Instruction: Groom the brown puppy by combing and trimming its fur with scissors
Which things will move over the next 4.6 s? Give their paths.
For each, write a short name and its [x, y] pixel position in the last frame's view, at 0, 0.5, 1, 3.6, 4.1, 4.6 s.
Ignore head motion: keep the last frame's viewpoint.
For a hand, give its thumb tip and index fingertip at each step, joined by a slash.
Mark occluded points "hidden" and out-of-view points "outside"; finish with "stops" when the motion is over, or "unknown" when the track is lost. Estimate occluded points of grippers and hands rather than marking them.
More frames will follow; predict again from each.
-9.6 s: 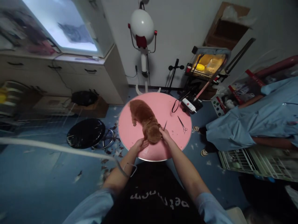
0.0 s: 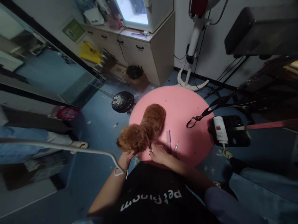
long grooming scissors: [149, 146] [152, 144] [154, 139] [150, 127] [157, 139] [149, 148]
right hand: [150, 153]/[150, 149] [155, 150]/[152, 147] [158, 144]/[156, 142] [167, 128]/[166, 130] [161, 147]/[157, 143] [147, 158]/[147, 153]

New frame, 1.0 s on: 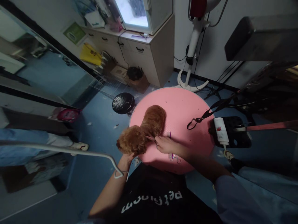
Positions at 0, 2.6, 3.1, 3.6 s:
long grooming scissors: [154, 141] [151, 129] [157, 140] [149, 150]
right hand: [159, 146]/[156, 144] [168, 130]/[166, 131] [161, 149]/[158, 145] [148, 160]/[147, 154]

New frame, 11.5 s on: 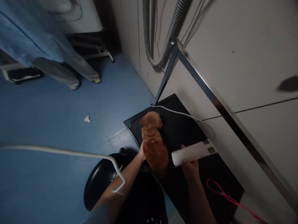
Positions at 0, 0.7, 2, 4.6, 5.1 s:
white handheld pet dryer: [193, 152] [196, 180] [195, 163] [180, 153] [182, 140]
left hand: [146, 136]/[156, 138] [163, 159]/[164, 149] [149, 143]/[155, 140] unknown
right hand: [186, 157]/[188, 147] [177, 173]/[186, 162] [184, 165]/[190, 154] [170, 156]/[174, 143] [171, 141]/[178, 132]

